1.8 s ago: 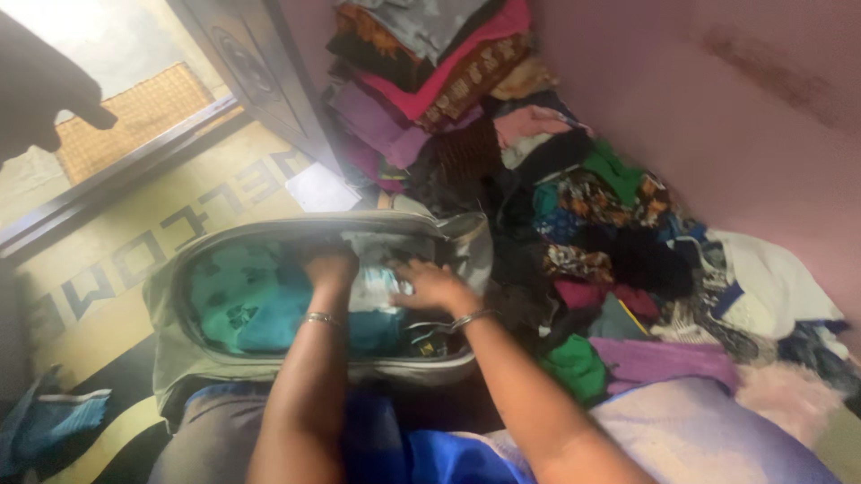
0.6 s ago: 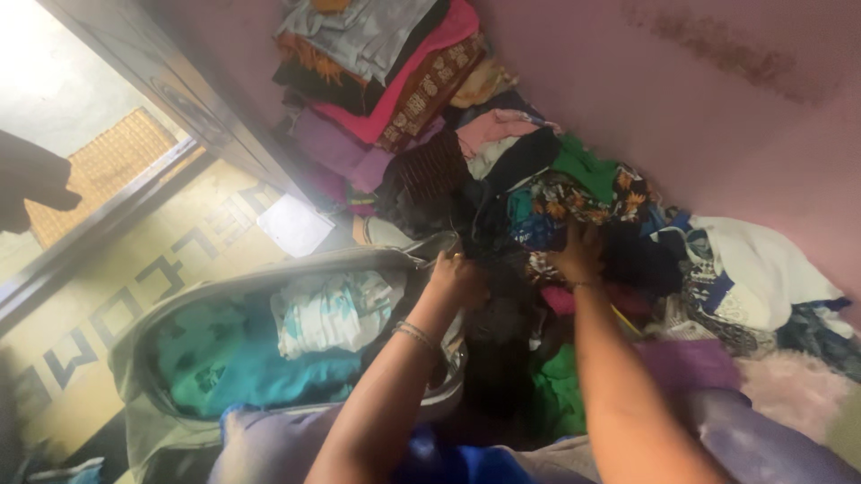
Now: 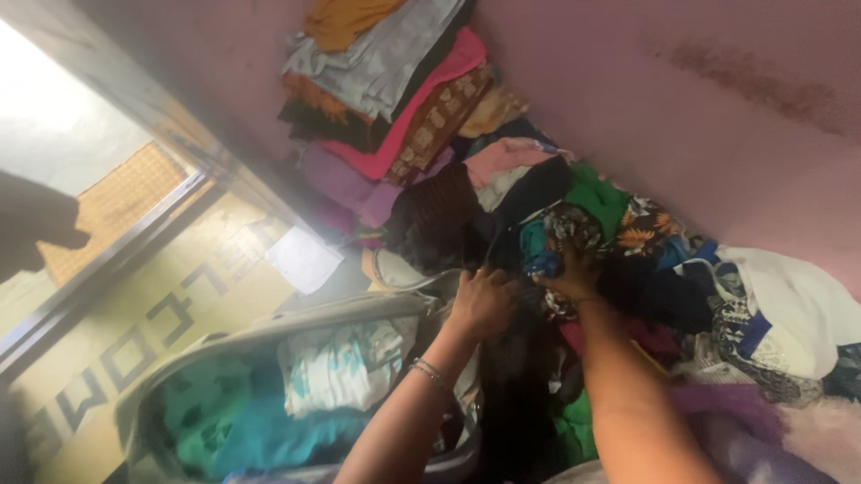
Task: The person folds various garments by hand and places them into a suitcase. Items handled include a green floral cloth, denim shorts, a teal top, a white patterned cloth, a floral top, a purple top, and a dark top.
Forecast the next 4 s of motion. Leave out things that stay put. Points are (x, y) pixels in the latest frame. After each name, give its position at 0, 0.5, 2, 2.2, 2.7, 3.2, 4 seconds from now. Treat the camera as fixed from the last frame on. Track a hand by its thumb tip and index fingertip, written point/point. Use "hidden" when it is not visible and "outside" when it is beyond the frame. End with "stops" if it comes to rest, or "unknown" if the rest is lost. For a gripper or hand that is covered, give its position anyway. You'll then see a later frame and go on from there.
orange and white floral top: (576, 231) (591, 251) (716, 218) (687, 270) (637, 369) (706, 325) (551, 392)
dark purple top: (531, 192) (537, 202) (555, 317) (567, 380) outside outside outside
blue patterned garment with pink trim: (543, 263) (554, 277) (651, 368) outside outside stops
left hand: (512, 302)/(516, 284) (505, 273)/(501, 216) (553, 237)/(550, 198) (554, 255)/(531, 194) (537, 317)/(538, 289) (596, 384)/(594, 305) (531, 308)/(558, 289)
right hand: (535, 280)/(567, 230) (571, 270)/(615, 237) (713, 200)/(720, 172) (732, 228)/(712, 212) (688, 307)/(667, 292) outside/(822, 311) (596, 359)/(585, 312)

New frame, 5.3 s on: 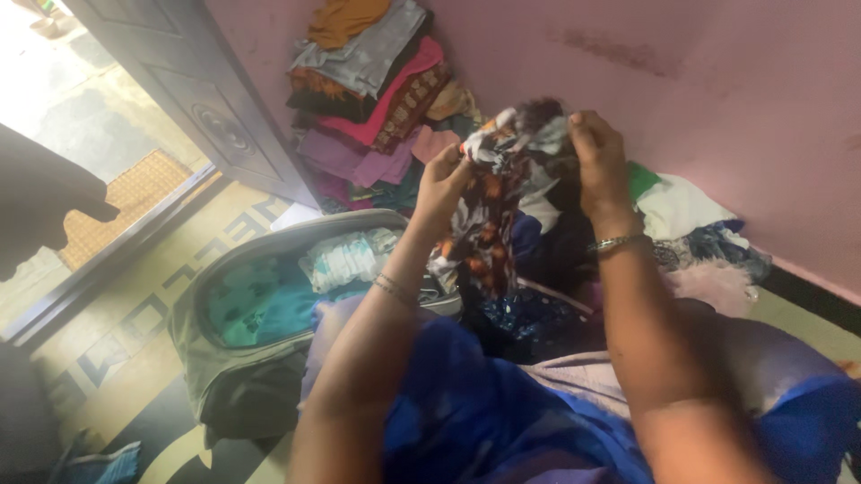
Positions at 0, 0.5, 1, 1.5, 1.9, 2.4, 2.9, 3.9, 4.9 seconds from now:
orange and white floral top: (495, 195) (483, 228) (487, 201) (498, 215) (482, 215) (485, 216) (489, 213) (475, 212) (483, 206)
left hand: (472, 157)/(479, 151) (469, 155)/(487, 155) (448, 146)/(461, 152) (491, 191)/(493, 195) (482, 176)/(483, 172) (481, 173)/(482, 167) (473, 171)/(473, 166) (467, 170)/(473, 158) (462, 163)/(457, 161)
right hand: (574, 116)/(563, 139) (522, 185)/(500, 172) (548, 173)/(548, 179) (543, 154)/(528, 152) (496, 180)/(504, 181) (504, 182)/(500, 179) (519, 170)/(512, 171) (526, 183)/(522, 155) (535, 158)/(534, 165)

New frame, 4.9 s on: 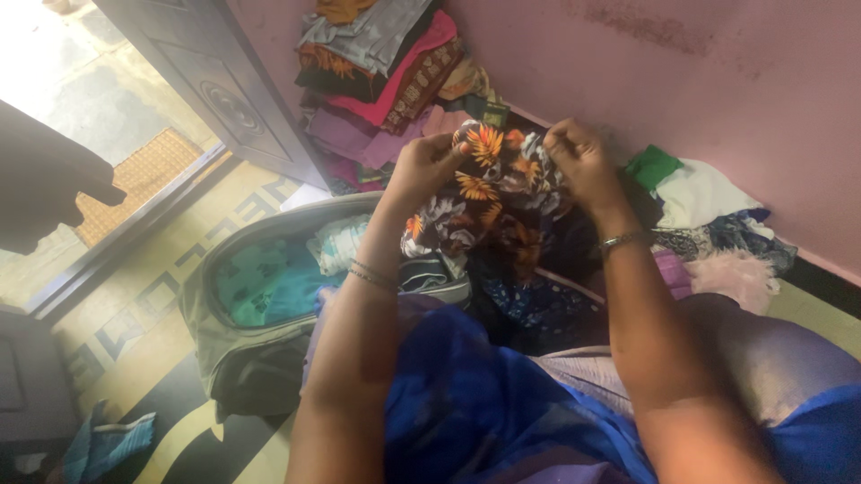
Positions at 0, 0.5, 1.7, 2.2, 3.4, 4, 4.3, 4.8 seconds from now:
orange and white floral top: (490, 191) (492, 241) (563, 175) (521, 214) (534, 167) (518, 172) (533, 203) (501, 211)
left hand: (468, 145)/(463, 143) (448, 220)/(446, 201) (501, 202)/(527, 183) (502, 177)/(491, 153) (470, 169)/(457, 163) (414, 143)/(443, 132) (460, 154)/(512, 178) (451, 144)/(498, 168)
right hand: (545, 140)/(544, 147) (542, 219)/(529, 204) (554, 175)/(544, 155) (519, 161)/(507, 142) (576, 138)/(563, 110) (603, 121)/(592, 88) (608, 133)/(588, 134) (511, 219)/(501, 155)

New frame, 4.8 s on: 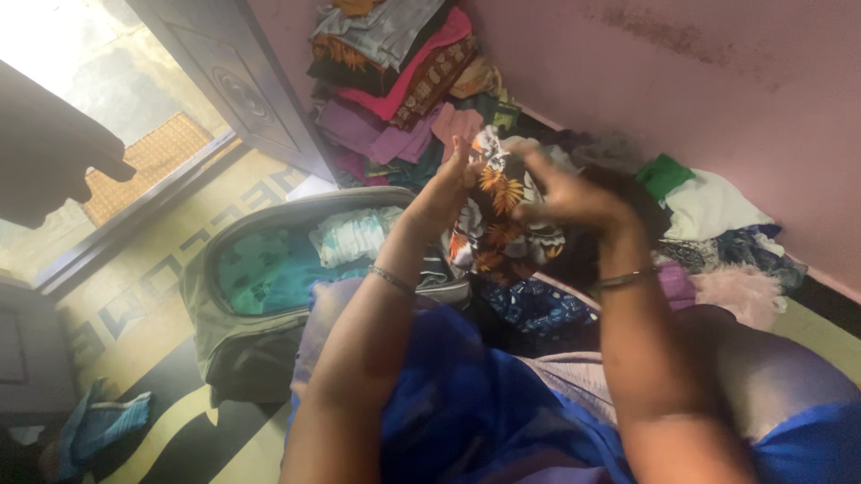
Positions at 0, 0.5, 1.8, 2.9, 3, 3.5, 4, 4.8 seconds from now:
orange and white floral top: (503, 208) (448, 198) (319, 271) stops
dark purple top: hidden (508, 225) (508, 225) (508, 225) (508, 225) (504, 224) (514, 193) (520, 193)
left hand: (455, 139)/(502, 165) (348, 155)/(376, 164) (304, 299)/(283, 267) (404, 271)/(396, 268) (435, 261)/(430, 258) (448, 256)/(444, 256) (483, 220)/(481, 191) (479, 236)/(476, 226)
right hand: (511, 217)/(504, 151) (481, 155)/(468, 144) (345, 291)/(325, 265) (433, 264)/(426, 261) (462, 251)/(459, 248) (508, 262)/(536, 235) (516, 166)/(511, 158) (596, 113)/(593, 110)

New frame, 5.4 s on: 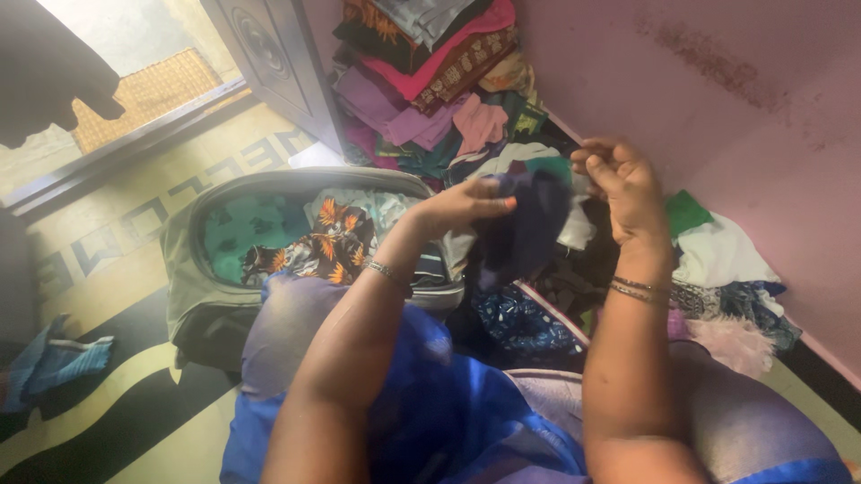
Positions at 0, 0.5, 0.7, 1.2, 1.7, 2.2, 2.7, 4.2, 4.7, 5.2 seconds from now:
dark purple top: (522, 226) (494, 185) (470, 170) (480, 170) (482, 160) (445, 180) (442, 158) (429, 155) (458, 178) (421, 107)
left hand: (512, 204)/(511, 205) (451, 123)/(484, 126) (423, 105)/(473, 102) (431, 110)/(472, 123) (419, 145)/(443, 165) (446, 134)/(440, 106) (410, 77)/(411, 71) (348, 110)/(363, 81) (465, 207)/(451, 144) (330, 158)/(343, 177)
right hand: (590, 159)/(584, 145) (509, 237)/(513, 156) (489, 246)/(492, 161) (508, 158)/(507, 140) (507, 86)/(500, 95) (458, 138)/(447, 124) (530, 128)/(496, 113) (527, 169)/(547, 159) (449, 174)/(449, 162) (416, 164)/(417, 136)

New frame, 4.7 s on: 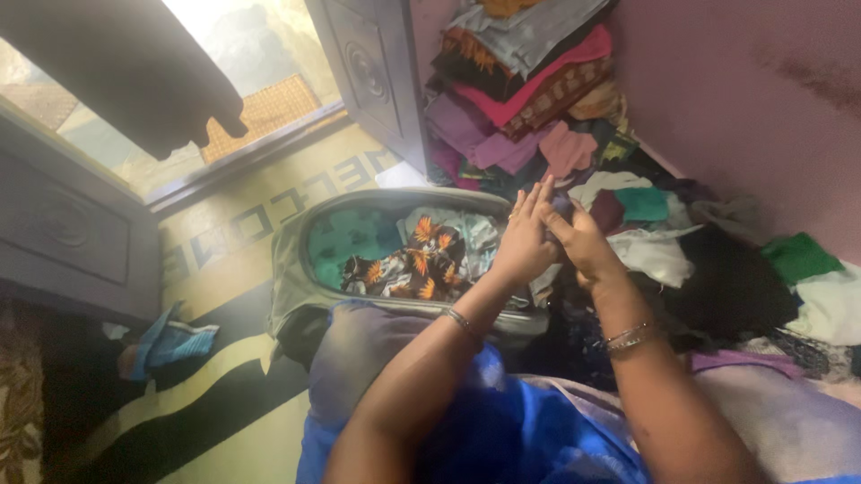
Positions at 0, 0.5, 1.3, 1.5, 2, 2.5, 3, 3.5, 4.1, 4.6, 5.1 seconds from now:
dark purple top: (562, 215) (540, 148) (395, 249) (396, 244) (405, 242) (381, 250) stops
dark grey top: (646, 302) (646, 302) (646, 302) (646, 302) (646, 302) (646, 302) (611, 284) (663, 234) (775, 259) outside outside
left hand: (559, 240)/(550, 179) (427, 186)/(434, 203) (360, 238)/(353, 229) (406, 247)/(377, 223) (400, 237)/(396, 230) (515, 260)/(526, 245) (540, 268)/(552, 261) (583, 274)/(594, 226) (584, 196)/(582, 190) (704, 214)/(697, 191) (592, 246)/(587, 218)
right hand: (547, 208)/(544, 195) (516, 198)/(520, 171) (412, 297)/(402, 260) (409, 301)/(411, 268) (446, 294)/(430, 260) (596, 261)/(603, 253) (583, 302)/(600, 287) (650, 225)/(639, 216) outside (670, 245)/(695, 187) (845, 211)/(859, 213)

